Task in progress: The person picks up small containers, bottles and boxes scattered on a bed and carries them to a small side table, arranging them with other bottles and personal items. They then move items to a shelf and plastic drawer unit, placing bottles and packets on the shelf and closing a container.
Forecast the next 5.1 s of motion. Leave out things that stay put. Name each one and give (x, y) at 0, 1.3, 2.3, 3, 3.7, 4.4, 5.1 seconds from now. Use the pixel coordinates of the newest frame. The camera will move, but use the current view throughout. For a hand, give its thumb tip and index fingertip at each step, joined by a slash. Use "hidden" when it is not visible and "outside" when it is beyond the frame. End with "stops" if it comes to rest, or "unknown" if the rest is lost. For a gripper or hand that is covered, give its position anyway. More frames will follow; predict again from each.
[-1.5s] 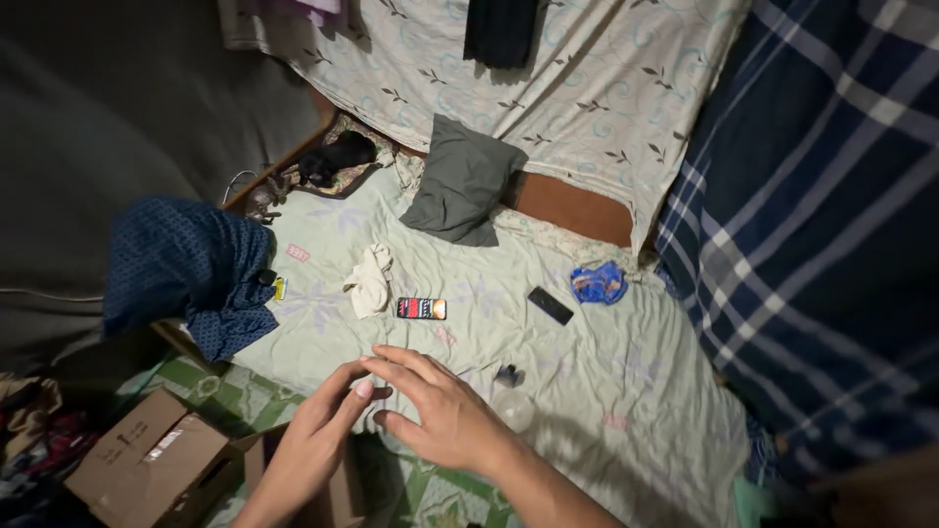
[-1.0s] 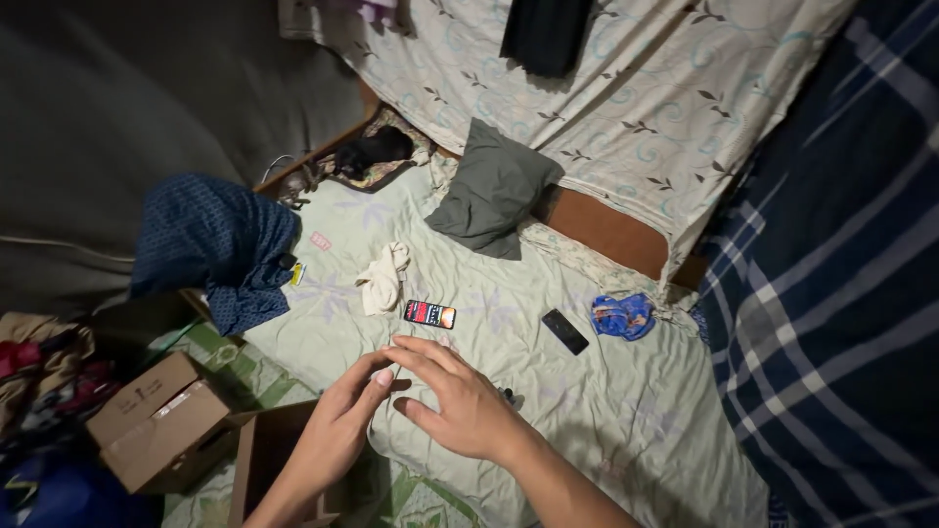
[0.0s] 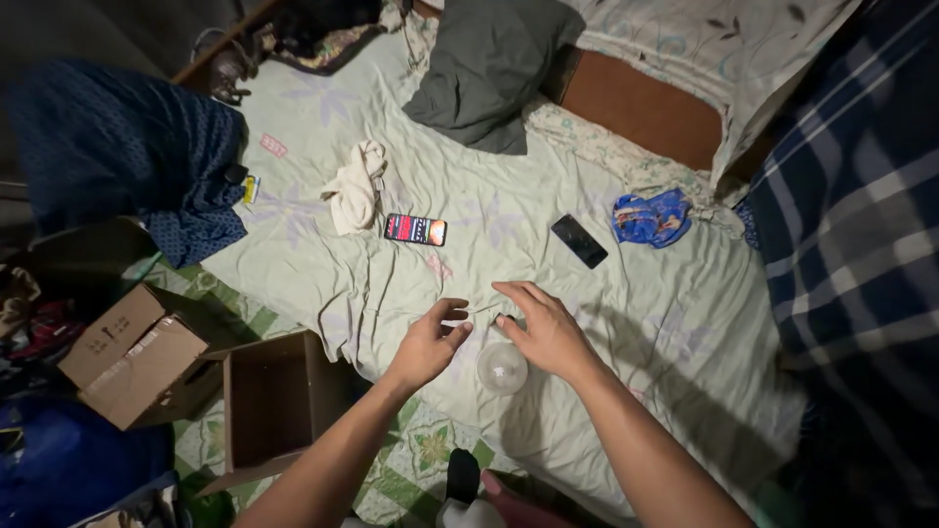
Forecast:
round clear plastic container: (502, 368) (504, 367) (420, 323) (399, 315) outside outside outside
small perfume bottle with black cap: hidden (501, 295) (472, 300) (376, 356) outside hidden hidden
left hand: (467, 325)/(462, 305) (500, 353)/(481, 335) (387, 339)/(375, 341) (338, 371)/(335, 353) outside outside unknown
right hand: (500, 320)/(495, 284) (500, 301)/(508, 290) (475, 312)/(483, 240) (388, 368)/(379, 273) outside unknown

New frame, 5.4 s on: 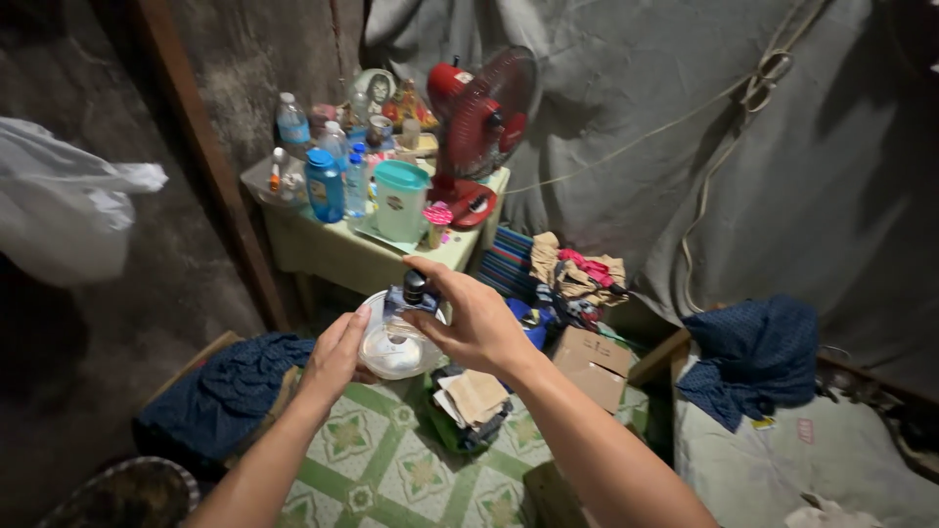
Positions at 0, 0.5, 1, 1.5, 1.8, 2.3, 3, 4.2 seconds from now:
round clear plastic container: (398, 334) (324, 284) (352, 248) (351, 209) (341, 188) (344, 172) (366, 169) (363, 177)
small perfume bottle with black cap: (411, 298) (323, 239) (372, 193) (405, 164) (407, 162) (408, 150) (443, 161) (447, 198)
left hand: (359, 312)/(378, 327) (287, 264)/(305, 281) (326, 230)/(330, 243) (328, 196)/(329, 209) (318, 174)/(320, 188) (324, 157)/(324, 171) (348, 153)/(353, 171) (345, 162)/(350, 180)
right hand: (405, 323)/(408, 259) (320, 256)/(325, 203) (372, 201)/(376, 171) (401, 171)/(409, 146) (402, 166)/(412, 146) (403, 154)/(413, 137) (440, 166)/(449, 151) (443, 203)/(451, 192)

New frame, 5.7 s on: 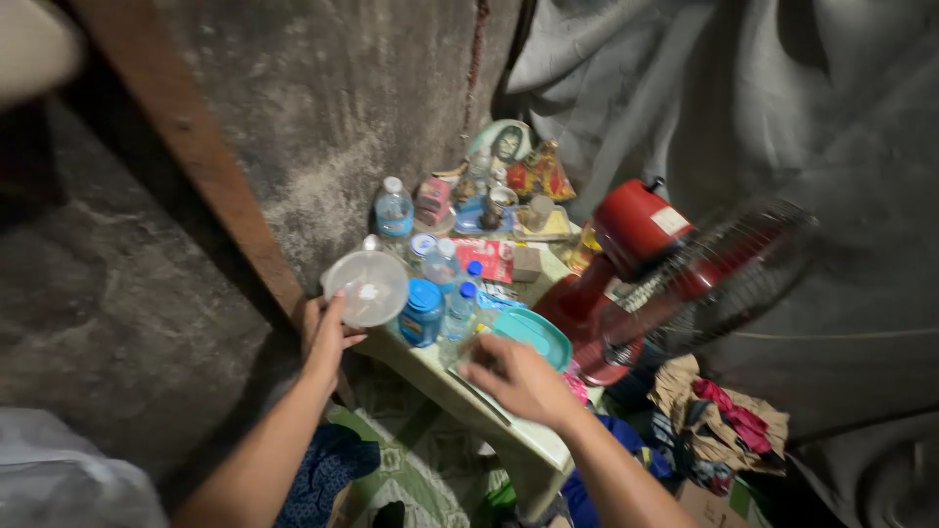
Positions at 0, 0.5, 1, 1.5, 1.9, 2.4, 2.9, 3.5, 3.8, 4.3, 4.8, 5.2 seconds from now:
round clear plastic container: (365, 289) (387, 242) (398, 217) (402, 225) (402, 229) (397, 228) (395, 242) (391, 264) (388, 265) (384, 255) (380, 256) (372, 259)
small white plastic piece: (379, 293) (379, 293) (379, 293) (379, 288) (379, 283) (362, 271) (351, 254) (362, 258) stops
left hand: (339, 294)/(338, 297) (350, 242)/(356, 248) (389, 283)/(374, 270) (390, 288)/(378, 287) (385, 282)/(367, 281) (369, 266)/(350, 268) (355, 251)/(342, 252) (368, 261)/(352, 254) (369, 260)/(351, 252) (371, 262)/(353, 253) (369, 266)/(352, 253) (371, 271)/(350, 251)
right hand: (468, 372)/(471, 362) (405, 221)/(417, 215) (421, 193)/(428, 192) (423, 200)/(430, 199) (422, 201)/(427, 200) (414, 197)/(416, 192) (409, 212)/(410, 209) (406, 238)/(403, 237) (404, 244)/(399, 242) (393, 240)/(397, 243) (392, 249)/(387, 234) (386, 196)/(408, 208)

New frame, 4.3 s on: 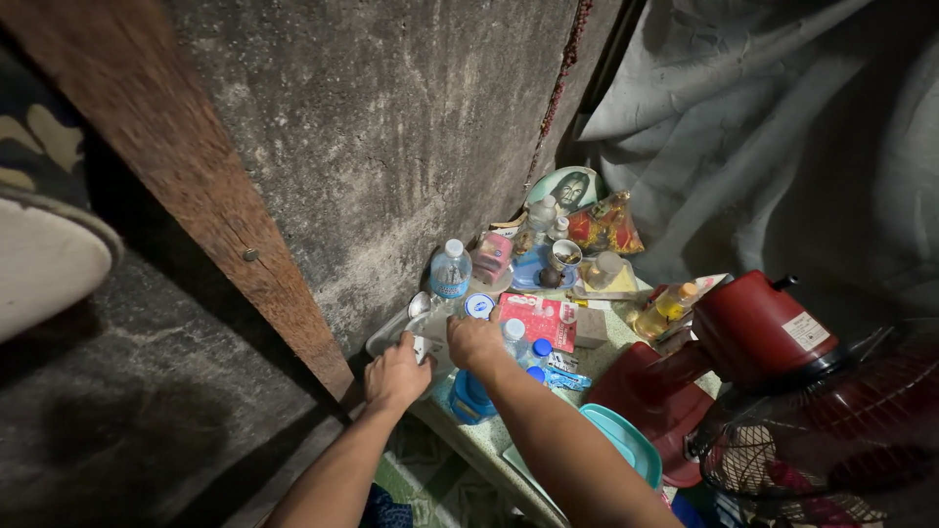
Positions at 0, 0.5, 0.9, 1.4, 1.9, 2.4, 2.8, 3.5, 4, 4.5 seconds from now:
left hand: (428, 359)/(409, 343) (426, 362)/(407, 342) (428, 368)/(405, 339) (424, 328)/(415, 336) (501, 354)/(536, 322) (494, 366)/(540, 336) (589, 351)/(627, 349) (598, 343)/(591, 323) (580, 301)/(576, 289) (559, 244)/(554, 239)
right hand: (455, 331)/(457, 330) (453, 344)/(448, 321) (462, 305)/(483, 317) (527, 318)/(531, 299) (538, 367)/(527, 304) (452, 523)/(453, 417) (599, 465)/(626, 417) (653, 380)/(662, 347) (610, 325)/(613, 314) (563, 326)/(566, 329)

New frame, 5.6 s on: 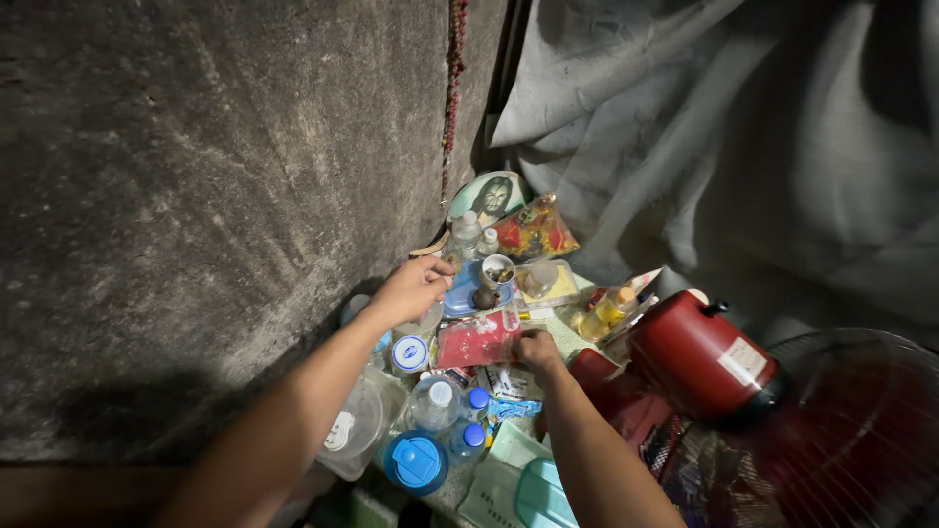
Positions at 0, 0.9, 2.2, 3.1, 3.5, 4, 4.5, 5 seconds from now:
red and clear plastic pouch: (478, 340) (486, 336) (297, 419) (303, 393) (302, 384) (296, 383) (292, 381) (306, 388)
left hand: (449, 283)/(450, 276) (469, 301)/(470, 265) (255, 428)/(254, 420) (272, 419)/(277, 409) (265, 421)/(270, 414) (257, 422)/(264, 419) (251, 421)/(261, 417) (267, 425)/(273, 423)
right hand: (515, 341)/(514, 337) (485, 282)/(490, 271) (297, 390)/(280, 383) (281, 393)/(270, 386) (306, 402)/(302, 366) (308, 515)/(311, 420) (327, 513)/(316, 430) (326, 505)/(323, 425)

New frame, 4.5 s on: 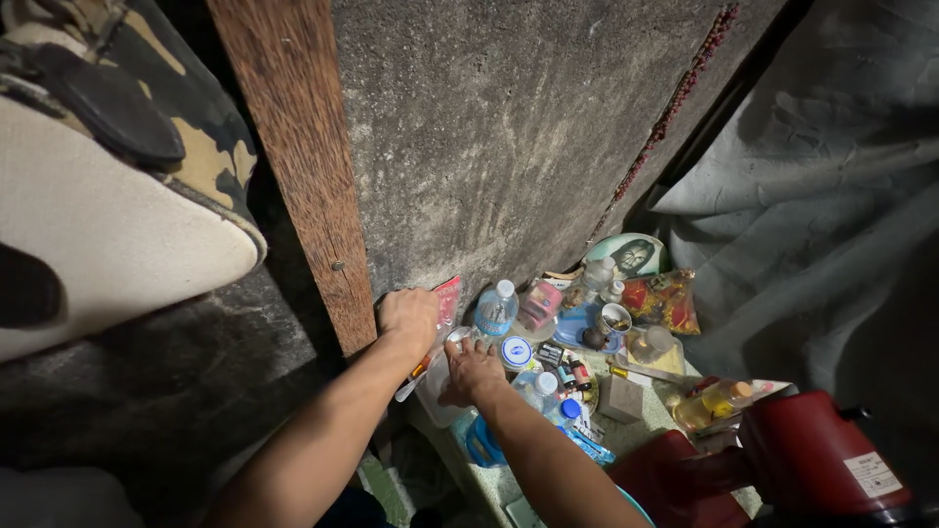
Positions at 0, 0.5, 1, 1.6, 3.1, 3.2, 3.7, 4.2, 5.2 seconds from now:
blue sachet packet: (590, 446) (590, 446) (590, 446) (590, 446) (583, 430) (586, 425) (589, 423) (629, 331) (704, 264)
left hand: (420, 312)/(424, 314) (420, 324)/(421, 326) (428, 321)/(429, 320) (565, 318)/(547, 309) (584, 313)/(577, 309) (586, 312)/(577, 308) (590, 318)/(583, 315) (626, 326)/(605, 306) (661, 233)/(648, 234)
right hand: (440, 405)/(450, 345) (443, 398)/(456, 344) (482, 348)/(489, 329) (596, 345)/(601, 331) (601, 431)/(597, 425) (600, 431)/(600, 422) (604, 417)/(602, 413) (639, 354)/(644, 354) (708, 300)/(694, 303)

